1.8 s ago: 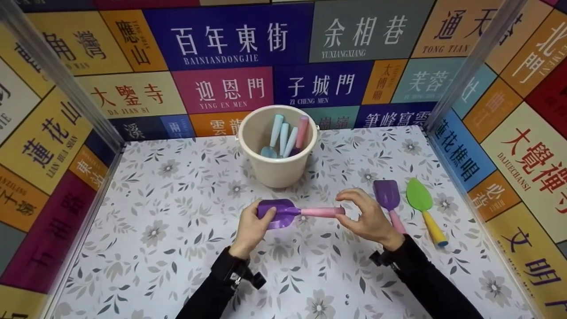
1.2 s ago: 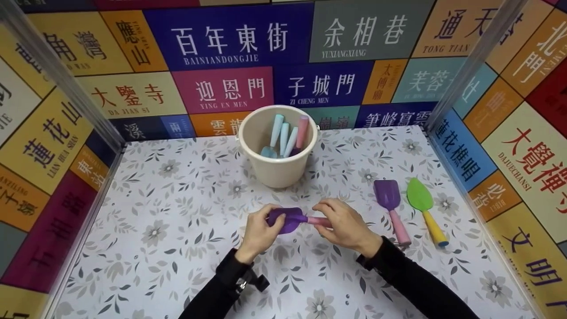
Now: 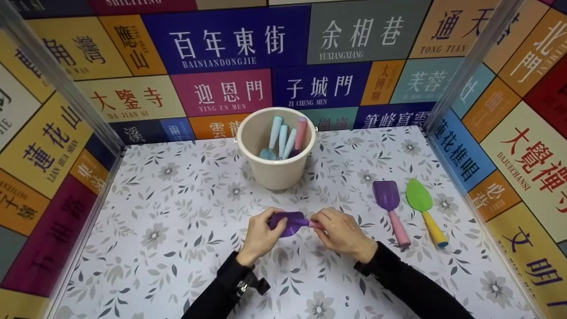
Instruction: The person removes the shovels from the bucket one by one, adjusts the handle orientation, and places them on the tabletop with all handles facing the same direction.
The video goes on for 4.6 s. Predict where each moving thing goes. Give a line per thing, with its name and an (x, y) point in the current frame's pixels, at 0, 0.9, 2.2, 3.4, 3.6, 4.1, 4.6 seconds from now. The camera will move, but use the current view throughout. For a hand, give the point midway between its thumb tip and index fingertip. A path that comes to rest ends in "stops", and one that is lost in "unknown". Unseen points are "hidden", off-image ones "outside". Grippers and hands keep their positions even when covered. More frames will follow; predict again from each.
purple shovel with pink handle: (307, 223) (319, 220) (362, 202) (353, 214) stops
left hand: (292, 212) (281, 213) (251, 237) stops
right hand: (318, 220) (335, 218) (371, 201) (361, 215) stops

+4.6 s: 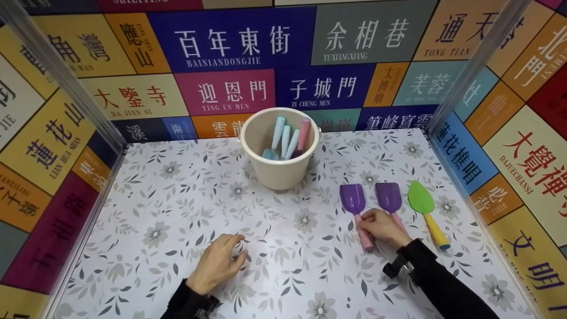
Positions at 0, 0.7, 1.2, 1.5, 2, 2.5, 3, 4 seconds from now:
left hand: (250, 240) (256, 233) (266, 231) (277, 231) (287, 235) (290, 239) (293, 240) (292, 243)
right hand: (365, 218) (364, 207) (359, 180) (342, 155) (306, 126) (302, 123) (304, 124) (306, 138)

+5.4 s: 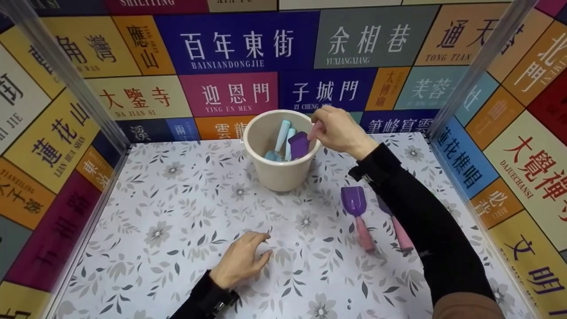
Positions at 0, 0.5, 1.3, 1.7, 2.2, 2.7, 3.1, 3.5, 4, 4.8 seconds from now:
purple shovel with pink handle: (308, 138) (340, 149) (359, 197) (339, 204) (321, 215) (314, 221) (314, 219) (315, 224) (317, 232) (317, 236)
left hand: (276, 240) (266, 236) (265, 228) (276, 216) (287, 212) (291, 216) (289, 213) (290, 215) (294, 221) (294, 225)
right hand: (322, 123) (372, 144) (391, 199) (373, 205) (356, 214) (350, 219) (349, 217) (344, 218) (330, 230) (329, 234)

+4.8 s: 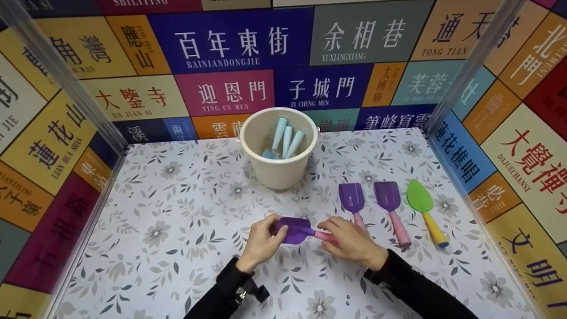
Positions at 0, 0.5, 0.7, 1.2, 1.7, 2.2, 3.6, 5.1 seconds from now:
purple shovel with pink handle: (315, 233) (315, 233) (315, 233) (317, 232) (328, 222) (347, 212) (318, 218) (317, 218)
left hand: (292, 222) (293, 222) (293, 222) (294, 221) (288, 221) (266, 230) (254, 237) (254, 237)
right hand: (326, 230) (326, 231) (326, 231) (328, 229) (339, 223) (354, 214) (325, 221) (335, 216)

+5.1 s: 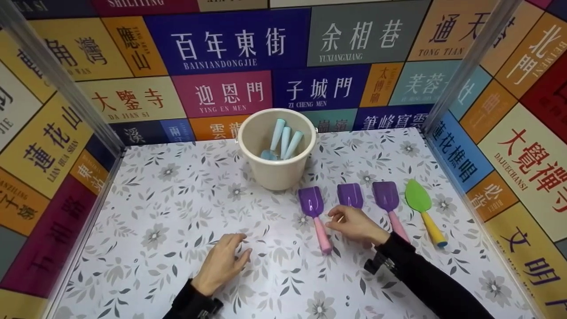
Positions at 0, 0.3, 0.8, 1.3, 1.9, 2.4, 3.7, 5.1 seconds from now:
light blue shovel: (289, 153) (289, 153) (289, 153) (289, 153) (289, 153) (289, 153) (297, 137) (301, 143)
left hand: (253, 239) (254, 237) (259, 230) (262, 215) (267, 158) (287, 133) (302, 132) (310, 152)
right hand: (334, 216) (349, 216) (363, 217) (377, 218) (382, 217) stops

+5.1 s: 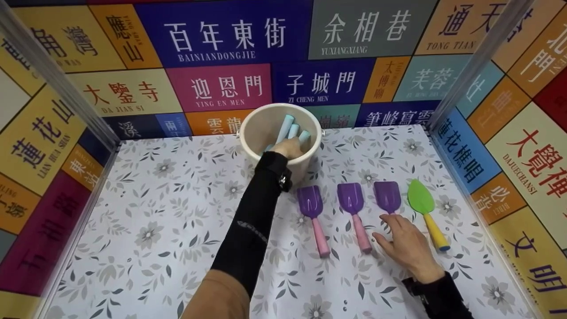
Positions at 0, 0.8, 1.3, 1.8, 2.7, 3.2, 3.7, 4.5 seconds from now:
light blue shovel: (300, 141) (302, 145) (305, 150) (301, 145) (277, 138) (268, 143) (268, 162) (308, 208)
left hand: (309, 150) (308, 145) (309, 148) (307, 144) (285, 133) (270, 137) (271, 162) (317, 227)
right hand: (383, 221) (383, 223) (381, 225) (381, 224) (382, 224) (384, 224) (386, 221) (357, 202)

